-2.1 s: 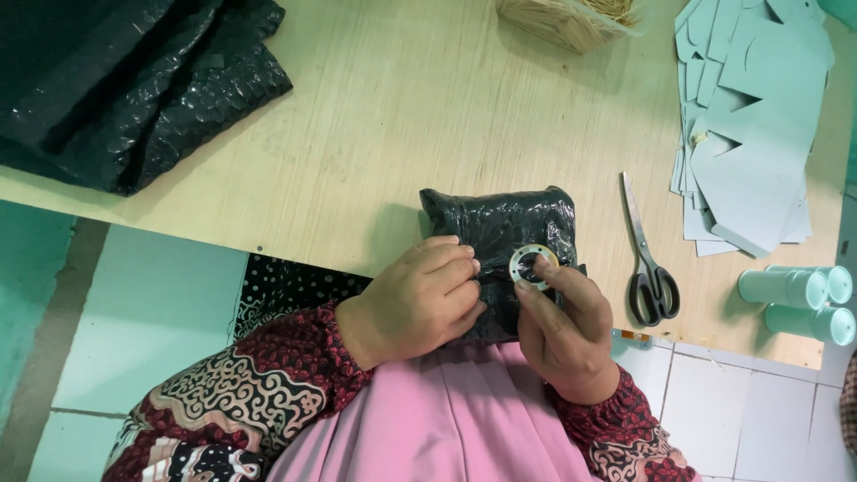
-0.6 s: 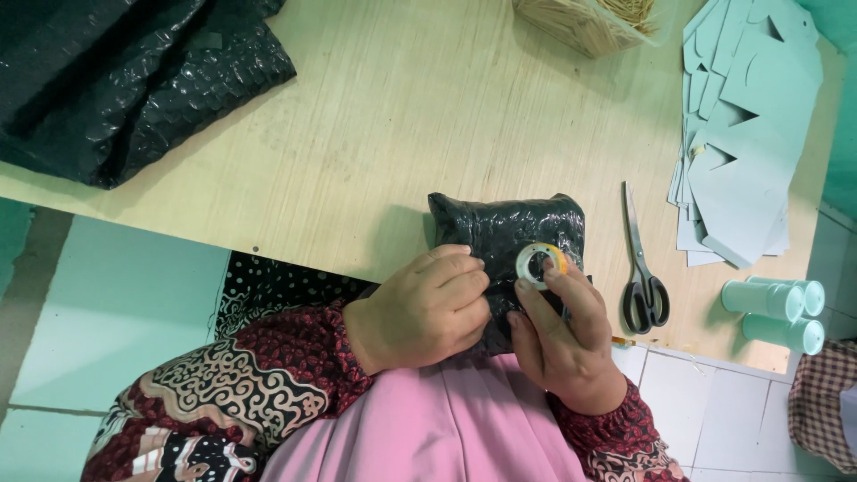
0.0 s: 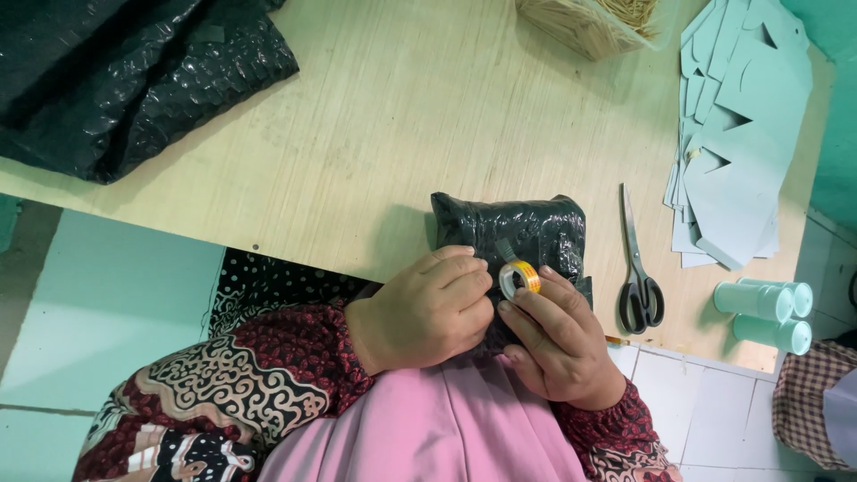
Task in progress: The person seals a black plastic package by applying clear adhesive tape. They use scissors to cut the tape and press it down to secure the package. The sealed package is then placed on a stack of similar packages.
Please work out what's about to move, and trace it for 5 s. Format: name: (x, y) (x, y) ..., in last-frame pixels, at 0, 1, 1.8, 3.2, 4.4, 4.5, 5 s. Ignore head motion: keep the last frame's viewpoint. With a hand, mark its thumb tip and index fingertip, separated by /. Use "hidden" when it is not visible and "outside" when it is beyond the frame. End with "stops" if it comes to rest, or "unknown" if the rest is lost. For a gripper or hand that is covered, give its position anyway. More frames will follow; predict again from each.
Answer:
small tape roll with yellow core: (520, 280) (511, 288) (505, 288) (521, 343) (537, 344) (537, 344) (526, 351)
left hand: (497, 309)/(478, 309) (489, 307)/(479, 301) (491, 299)/(478, 300) (479, 287)/(471, 301) (493, 282)/(496, 305) (491, 280)/(486, 305) (497, 287)/(481, 298)
right hand: (510, 357)/(505, 310) (536, 359)/(506, 315) (513, 351)/(514, 320) (533, 334)/(517, 329) (537, 339)/(532, 328) (538, 338)/(532, 327) (521, 347)/(522, 320)

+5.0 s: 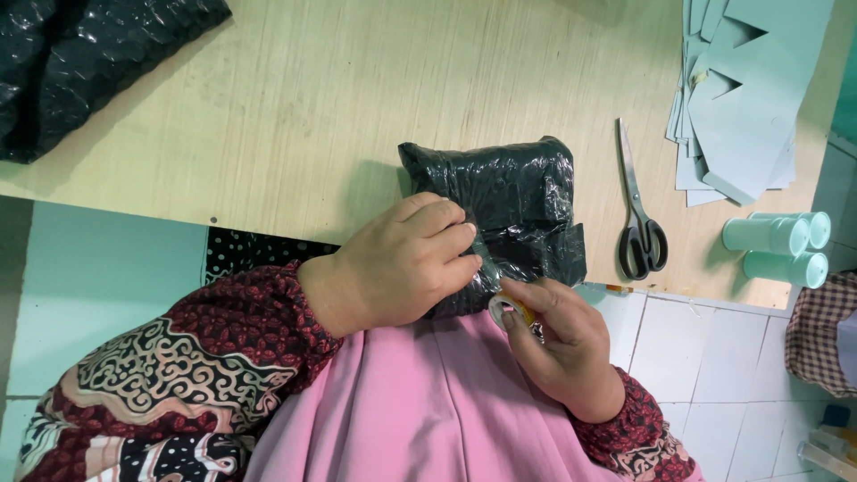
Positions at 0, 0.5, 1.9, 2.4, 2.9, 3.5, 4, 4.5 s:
small tape roll with yellow core: (510, 313) (505, 317) (509, 320) (511, 320) (507, 318) (502, 292) (503, 293) (491, 284)
black plastic-wrapped package: (494, 225) (496, 223) (509, 226) (511, 225) (510, 224) (503, 200) (515, 209) (526, 204)
left hand: (472, 249)/(458, 262) (455, 270)/(451, 263) (454, 268)/(490, 252) (444, 271)/(485, 239) (446, 279)/(487, 249) (447, 243)/(480, 213) (470, 247)/(481, 217) (461, 223)/(489, 203)
right hand: (506, 309)/(505, 281) (508, 307)/(492, 285) (470, 327)/(493, 277) (472, 327)/(492, 274) (481, 319)/(492, 272) (470, 297)/(487, 245) (472, 306)/(492, 253) (607, 298)/(644, 262)

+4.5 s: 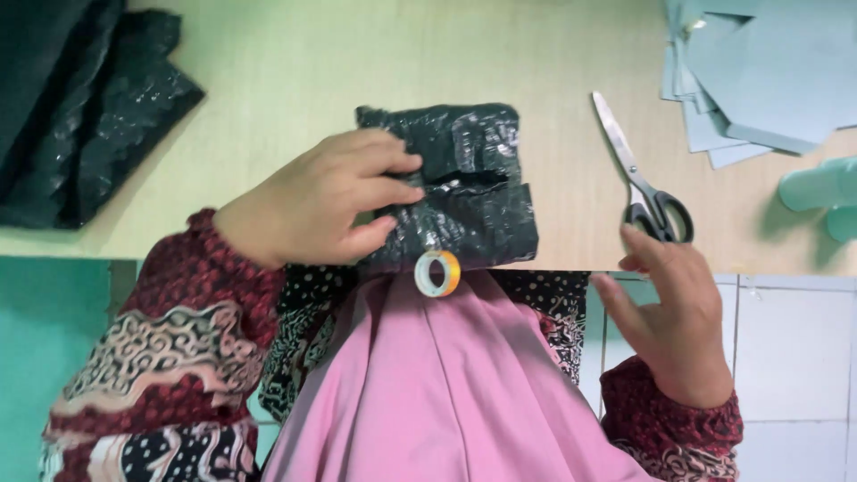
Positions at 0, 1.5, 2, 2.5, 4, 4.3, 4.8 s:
small tape roll with yellow core: (437, 273) (385, 225) (393, 206) (400, 197) (419, 229) (479, 222) (466, 202)
black-handled scissors: (639, 183) (571, 261) (537, 231) (520, 225) (612, 171) stops
black plastic-wrapped package: (449, 187) (454, 174) (454, 174) (454, 174) (454, 174) (455, 165) (456, 163)
left hand: (394, 217)/(421, 194) (395, 248)/(392, 234) (407, 233)/(402, 215) (414, 226)/(408, 205) (428, 255)/(426, 236) (484, 246)/(460, 228) (456, 221)/(448, 205)
right hand: (598, 278)/(627, 231) (610, 290)/(618, 248) (576, 257)/(574, 212) (569, 254)/(558, 201) (619, 209)/(629, 192) (478, 278)/(499, 178) (510, 253)/(501, 182)

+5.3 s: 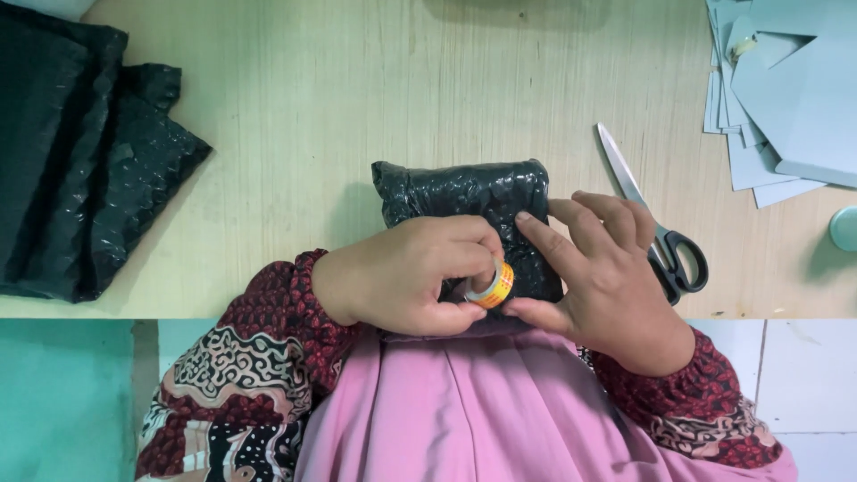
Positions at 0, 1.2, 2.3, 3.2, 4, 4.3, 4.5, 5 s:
small tape roll with yellow core: (490, 284) (561, 376) (680, 401) (716, 340) (723, 338) (720, 331) (719, 329) (699, 336)
left hand: (477, 307)/(465, 295) (557, 414)/(574, 359) (695, 384)/(668, 389) (739, 314)/(706, 311) (744, 308)/(726, 322) (738, 305)/(726, 321) (740, 309)/(735, 325) (723, 307)/(699, 319)
right hand: (504, 313)/(522, 222) (559, 394)/(579, 347) (658, 387)/(672, 372) (707, 330)/(721, 330) (721, 331)/(730, 335) (721, 325)/(729, 326) (717, 323)/(725, 324) (691, 328)/(708, 331)

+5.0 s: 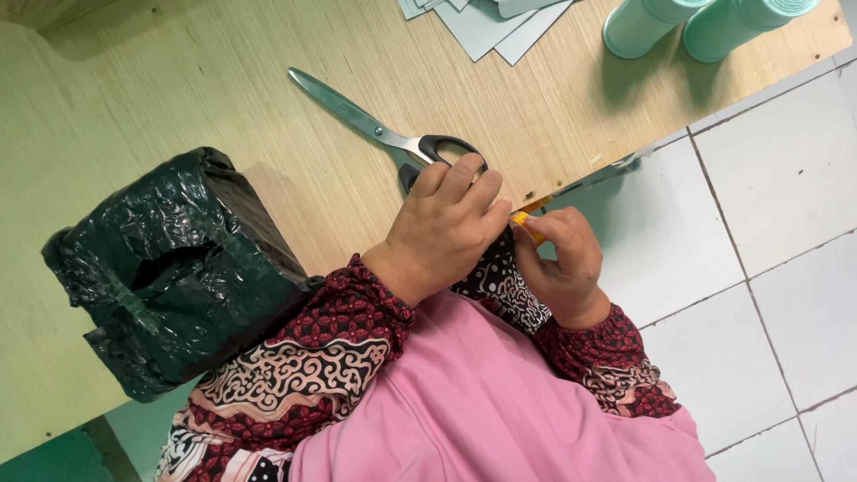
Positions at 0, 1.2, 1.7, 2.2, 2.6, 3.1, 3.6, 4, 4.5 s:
black plastic-wrapped package: (178, 273) (178, 273) (177, 272) (175, 276) (184, 272) (185, 269) (175, 289) (178, 286) (168, 289)
left hand: (496, 191)/(489, 215) (119, 386)/(104, 352) (219, 320)/(218, 277) (228, 317)/(203, 291) (221, 304)/(217, 274) (216, 283)/(237, 264) (204, 302)/(228, 281) (209, 293)/(224, 272) (159, 300)/(196, 268)
right hand: (522, 223)/(528, 219) (288, 321)/(278, 286) (249, 345)/(225, 271) (281, 260)/(280, 232) (274, 258)/(266, 238) (286, 283)/(276, 260) (249, 270)/(243, 258) (219, 255)/(214, 253) (227, 247)/(227, 249)

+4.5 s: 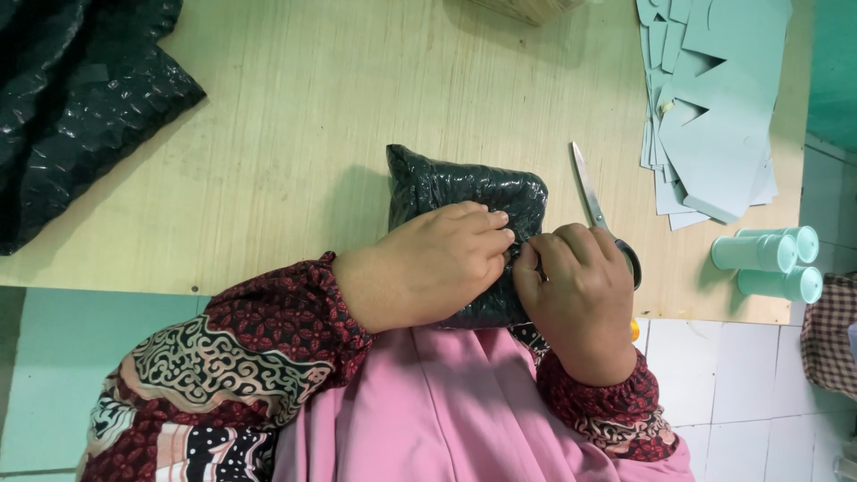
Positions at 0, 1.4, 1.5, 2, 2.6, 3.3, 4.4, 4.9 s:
black plastic-wrapped package: (466, 242) (459, 239) (459, 240) (456, 241) (456, 240) (466, 244) (487, 248) (479, 245)
left hand: (505, 257)/(505, 244) (484, 255)/(474, 275) (485, 259)/(474, 276) (483, 257)/(472, 276) (484, 256)/(478, 274) (481, 257)/(473, 267) (465, 285)/(512, 274) (496, 289)/(483, 271)
right hand: (534, 243)/(537, 245) (575, 242)/(535, 254) (573, 243)/(538, 255) (548, 225)/(521, 228) (538, 216)/(506, 236) (534, 219)/(528, 243) (564, 222)/(557, 235) (591, 245)/(591, 269)

